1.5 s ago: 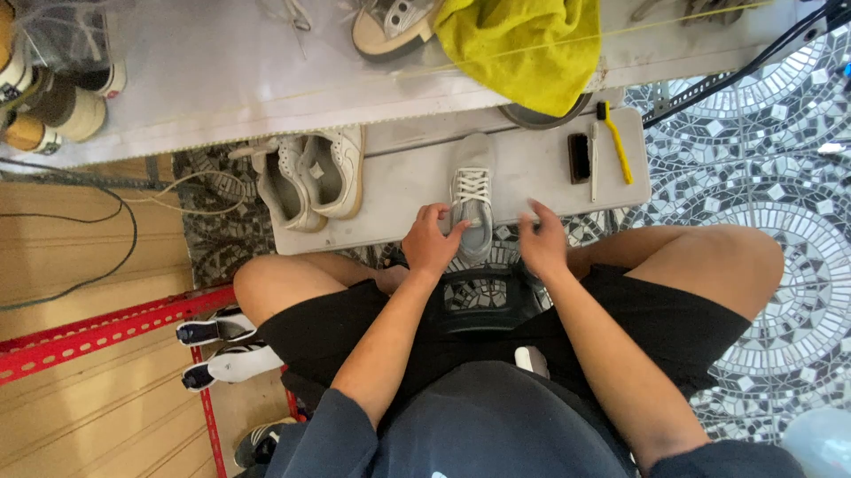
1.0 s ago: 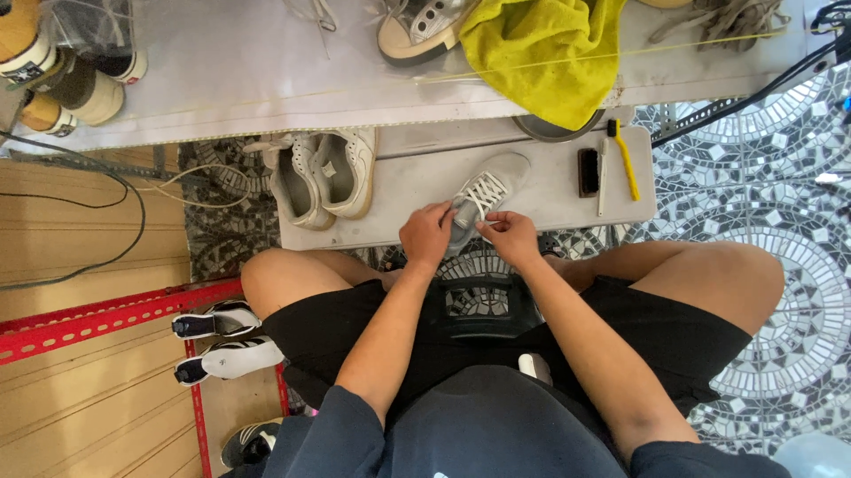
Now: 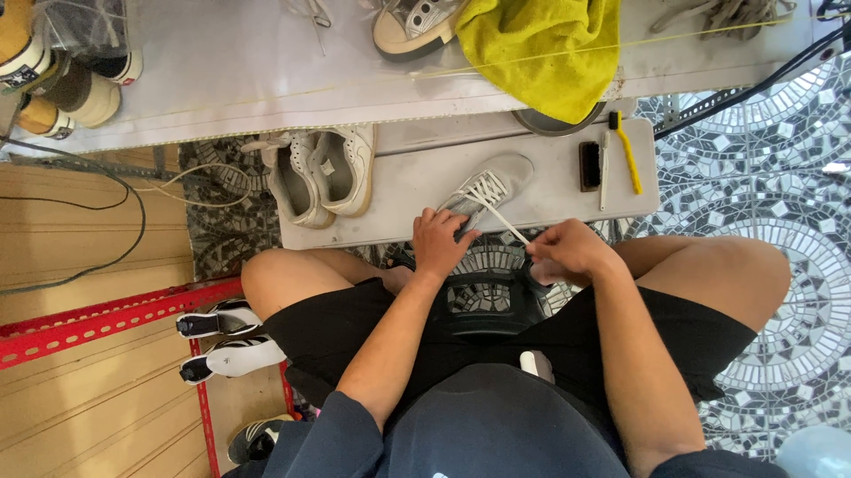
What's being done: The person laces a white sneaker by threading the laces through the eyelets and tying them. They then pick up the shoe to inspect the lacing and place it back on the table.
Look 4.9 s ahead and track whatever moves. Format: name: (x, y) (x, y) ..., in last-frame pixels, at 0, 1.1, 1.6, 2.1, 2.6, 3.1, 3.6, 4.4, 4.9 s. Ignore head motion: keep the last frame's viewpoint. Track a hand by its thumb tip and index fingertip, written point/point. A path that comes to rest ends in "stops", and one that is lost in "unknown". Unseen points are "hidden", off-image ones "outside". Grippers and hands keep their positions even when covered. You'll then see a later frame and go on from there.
light grey-white sneaker: (484, 193) (484, 195) (481, 196) (473, 195) (468, 199) (465, 200) (466, 201) (465, 199) (461, 194)
white shoelace: (487, 195) (477, 196) (484, 192) (474, 190) (468, 194) (467, 196) (468, 196) (465, 194) (459, 192)
right hand: (532, 248)/(531, 253) (629, 240)/(622, 259) (484, 205)/(488, 198) (477, 211)/(481, 203) (477, 209)/(478, 204) (484, 210)/(488, 201) (482, 214)/(494, 200) (479, 212)/(486, 207) (485, 218)/(490, 214)

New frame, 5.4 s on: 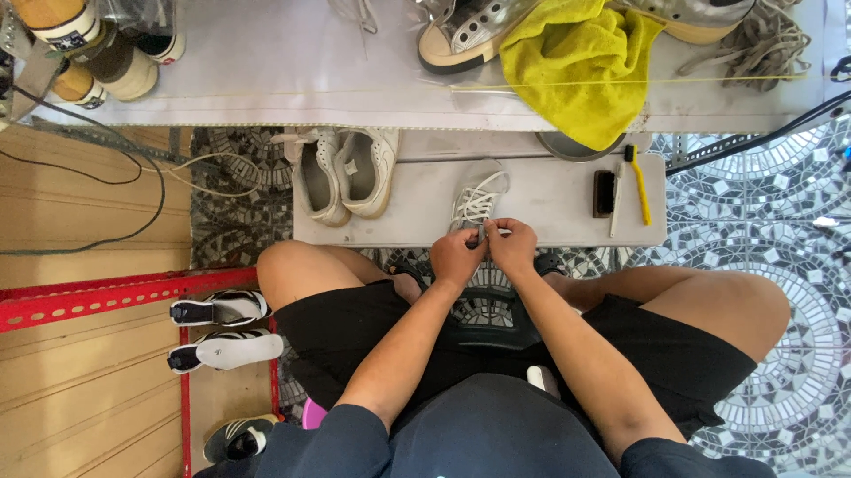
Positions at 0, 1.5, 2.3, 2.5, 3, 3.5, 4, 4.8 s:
left hand: (492, 237)/(480, 233) (495, 232)/(482, 228) (474, 222)/(472, 222) (479, 220)/(474, 223) (482, 219)/(480, 223) (486, 221)/(483, 227) (487, 255)/(472, 249) (490, 241)/(474, 249)
right hand: (488, 221)/(491, 225) (494, 220)/(491, 225) (474, 240)/(488, 228) (473, 240)/(486, 228) (477, 236)/(485, 227) (489, 224)/(490, 227) (489, 224)/(489, 230) (511, 234)/(515, 236)

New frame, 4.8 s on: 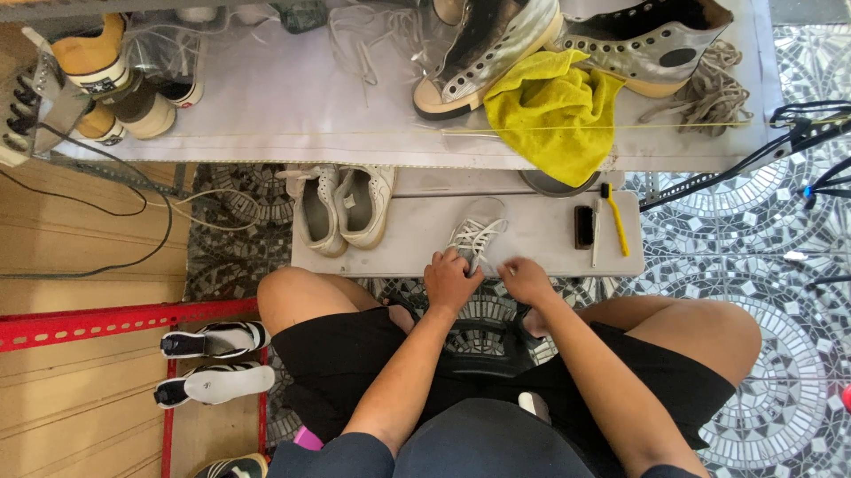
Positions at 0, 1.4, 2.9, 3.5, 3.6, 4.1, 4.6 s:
light grey-white sneaker: (475, 238) (473, 236) (473, 237) (468, 243) (468, 244) (467, 256) (467, 256)
left hand: (480, 269)/(465, 277) (482, 266)/(464, 277) (483, 264)/(465, 277) (452, 255)/(447, 254) (454, 254)/(448, 258) (411, 227)/(407, 249) (482, 233)/(489, 215)
right hand: (500, 263)/(504, 266) (477, 259)/(484, 254) (482, 259)/(487, 263) (550, 258)/(545, 274) (566, 250)/(559, 269) (622, 215)/(608, 239) (512, 246)/(504, 222)

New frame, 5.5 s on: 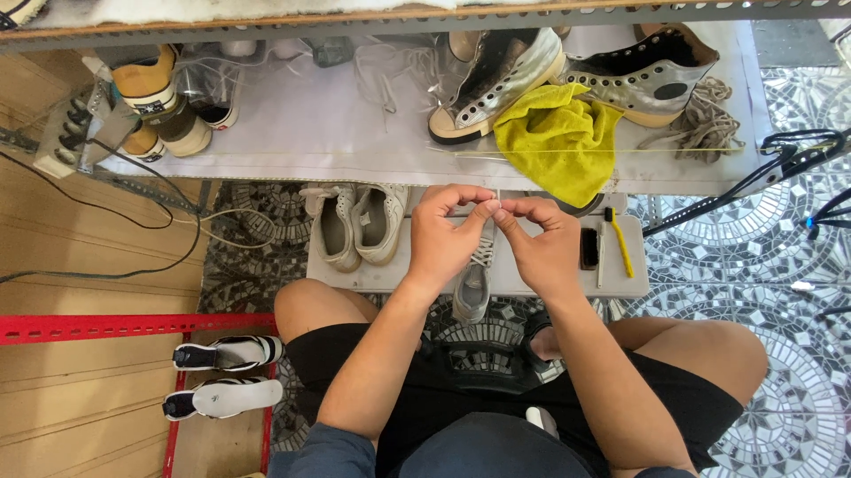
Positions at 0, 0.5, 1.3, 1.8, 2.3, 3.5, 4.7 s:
light grey-white sneaker: (476, 266) (476, 266) (476, 266) (478, 266) (483, 267) (488, 275) (495, 264)
white shoelace: (484, 244) (485, 246) (484, 243) (475, 250) (482, 247) (494, 252) (500, 255)
left hand: (495, 200)/(490, 199) (494, 200)/(491, 198) (492, 197)/(490, 198) (456, 182)/(450, 190) (484, 193)/(481, 204) (514, 214)/(514, 210) (500, 293)/(482, 300)
right hand: (492, 210)/(502, 205) (496, 207)/(505, 205) (486, 238)/(515, 209) (489, 297)/(495, 294) (500, 296)/(503, 297) (504, 213)/(516, 212) (576, 237)/(581, 237)

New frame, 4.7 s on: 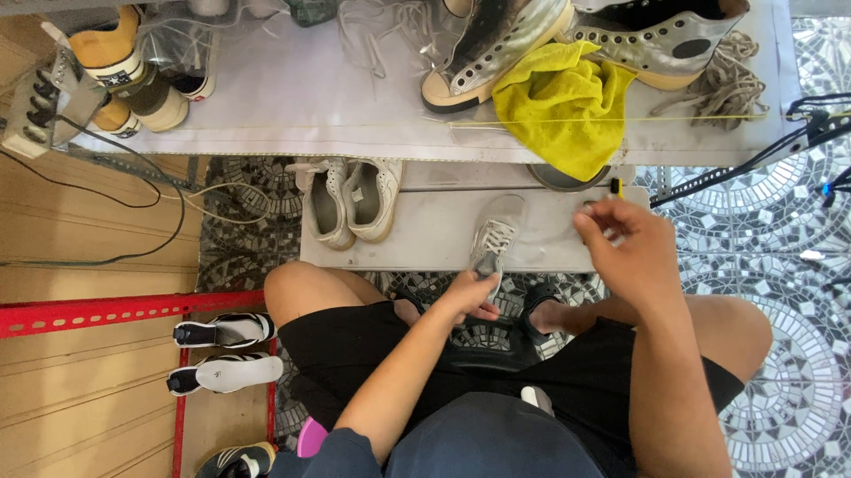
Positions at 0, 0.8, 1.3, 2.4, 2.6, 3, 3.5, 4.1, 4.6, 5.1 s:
left hand: (499, 272)/(482, 278) (479, 258)/(491, 272) (498, 254)/(503, 267) (494, 244)/(500, 256) (489, 247)/(496, 263) (500, 257)/(497, 243) (478, 213)/(481, 203) (469, 268)/(465, 260) (501, 258)/(480, 250) (492, 253)/(486, 248)
right hand: (580, 218)/(585, 219) (497, 279)/(504, 266) (502, 283)/(513, 287) (517, 241)/(521, 242) (529, 233)/(528, 234) (584, 246)/(575, 239) (572, 219)/(556, 227) (502, 250)/(521, 245) (521, 255)/(525, 268) (609, 260)/(606, 282)

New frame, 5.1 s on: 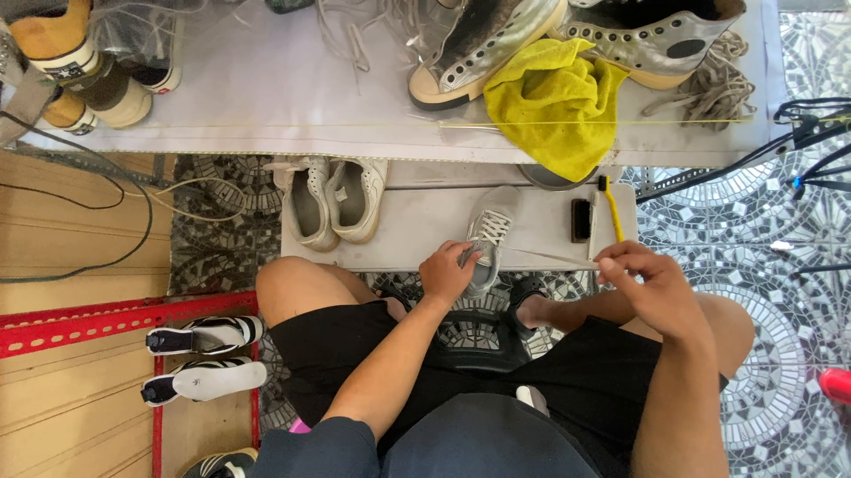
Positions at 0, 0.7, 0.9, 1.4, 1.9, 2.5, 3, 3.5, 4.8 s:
left hand: (481, 251)/(473, 246) (478, 250)/(477, 243) (478, 251)/(477, 243) (474, 250)/(475, 244) (474, 250)/(474, 244) (468, 248)/(468, 244) (461, 245)/(462, 242) (464, 247)/(463, 244) (469, 245)/(467, 246)
right hand: (602, 263)/(599, 285) (572, 246)/(564, 223) (574, 226)/(575, 198) (519, 219)/(516, 223) (485, 253)/(487, 252) (481, 247)/(479, 250) stops

